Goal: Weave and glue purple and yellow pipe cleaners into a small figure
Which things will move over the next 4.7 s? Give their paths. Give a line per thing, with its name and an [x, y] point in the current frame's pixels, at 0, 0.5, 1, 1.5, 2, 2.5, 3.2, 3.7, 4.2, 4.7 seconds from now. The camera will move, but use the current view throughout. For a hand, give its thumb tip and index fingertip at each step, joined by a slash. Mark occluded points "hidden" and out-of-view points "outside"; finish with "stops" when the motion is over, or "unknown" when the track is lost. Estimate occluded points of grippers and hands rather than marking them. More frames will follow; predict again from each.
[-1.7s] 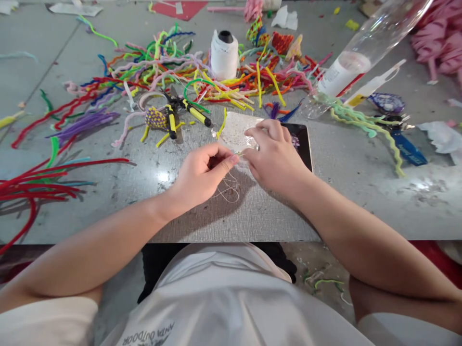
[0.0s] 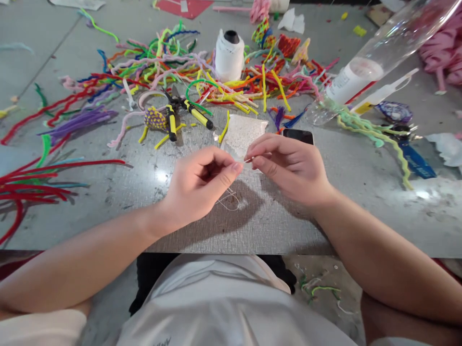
tiny white bead: [252, 159] [250, 162] [248, 161] [249, 159] [248, 159] [247, 161] [250, 164] [251, 162] [246, 170] hidden
left hand: [259, 172]/[233, 176] [256, 170]/[234, 178] [257, 171]/[234, 180] [256, 168]/[233, 177] [252, 163]/[233, 174] [246, 158]/[230, 172] [249, 169]/[236, 180] [245, 169]/[238, 174] [238, 178]/[236, 184] [245, 180]/[238, 182]
right hand: [249, 163]/[248, 163] [248, 165]/[248, 164] [246, 166]/[248, 164] [247, 164]/[247, 163] [249, 162]/[246, 164] [250, 163]/[245, 166] [252, 166]/[251, 170] [250, 165]/[250, 166] [245, 172]/[246, 173] [252, 175]/[246, 177]

